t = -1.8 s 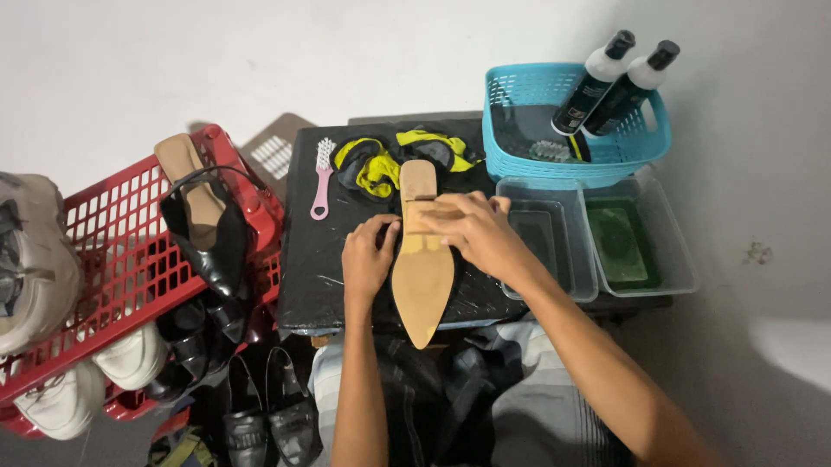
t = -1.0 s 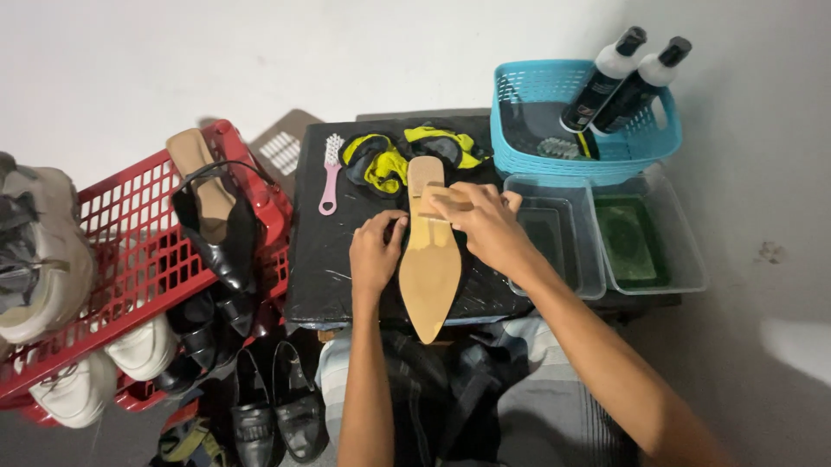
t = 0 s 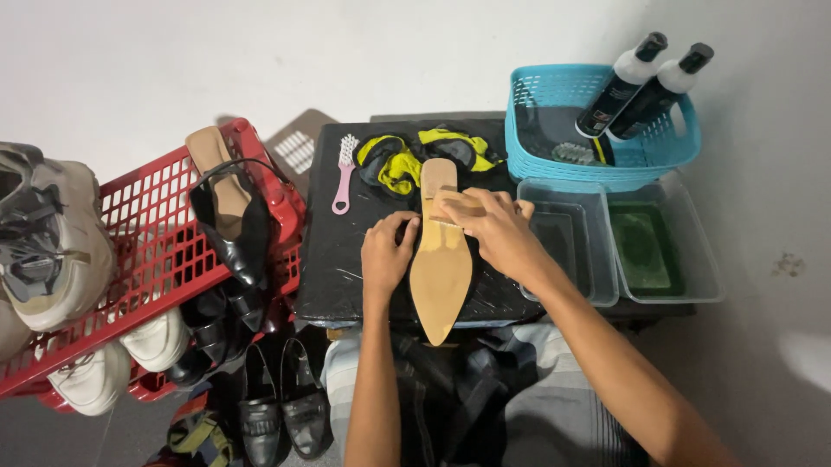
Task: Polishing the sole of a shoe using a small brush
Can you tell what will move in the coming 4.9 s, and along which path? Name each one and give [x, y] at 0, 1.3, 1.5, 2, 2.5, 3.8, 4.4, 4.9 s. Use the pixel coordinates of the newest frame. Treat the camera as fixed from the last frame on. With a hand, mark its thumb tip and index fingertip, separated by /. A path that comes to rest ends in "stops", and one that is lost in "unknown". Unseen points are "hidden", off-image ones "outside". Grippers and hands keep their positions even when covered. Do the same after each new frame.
right hand: [468, 233]/[445, 214] [448, 238]/[440, 220] [456, 238]/[451, 224] [457, 233]/[452, 225] [456, 245]/[449, 220] [460, 243]/[442, 220] [465, 238]/[449, 218] [465, 238]/[451, 216]

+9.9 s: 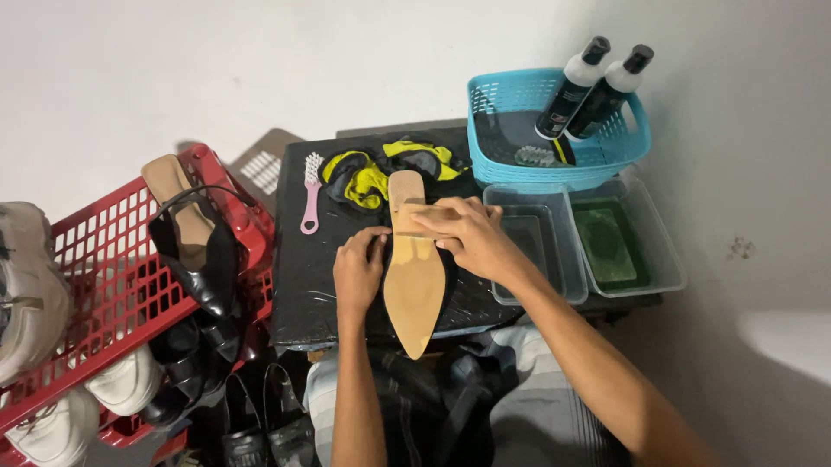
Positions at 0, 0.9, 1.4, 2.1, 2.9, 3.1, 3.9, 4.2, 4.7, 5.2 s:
right hand: [438, 242]/[416, 218] [442, 242]/[426, 224] [440, 245]/[423, 227] [439, 248]/[411, 229] [438, 256]/[434, 251] [433, 256]/[441, 252] [432, 250]/[416, 242] [435, 247]/[412, 231] [429, 253]/[405, 237] [436, 244]/[413, 224]

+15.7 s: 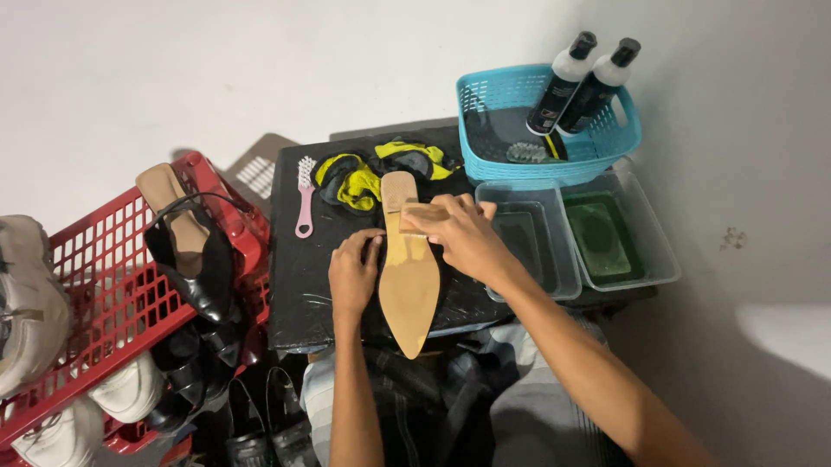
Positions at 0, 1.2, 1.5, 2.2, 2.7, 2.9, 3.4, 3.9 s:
right hand: [432, 241]/[410, 217] [439, 249]/[409, 232] [438, 255]/[407, 235] [437, 252]/[404, 240] [430, 247]/[406, 227] [428, 254]/[408, 239] [430, 247]/[406, 227] [417, 243]/[417, 238]

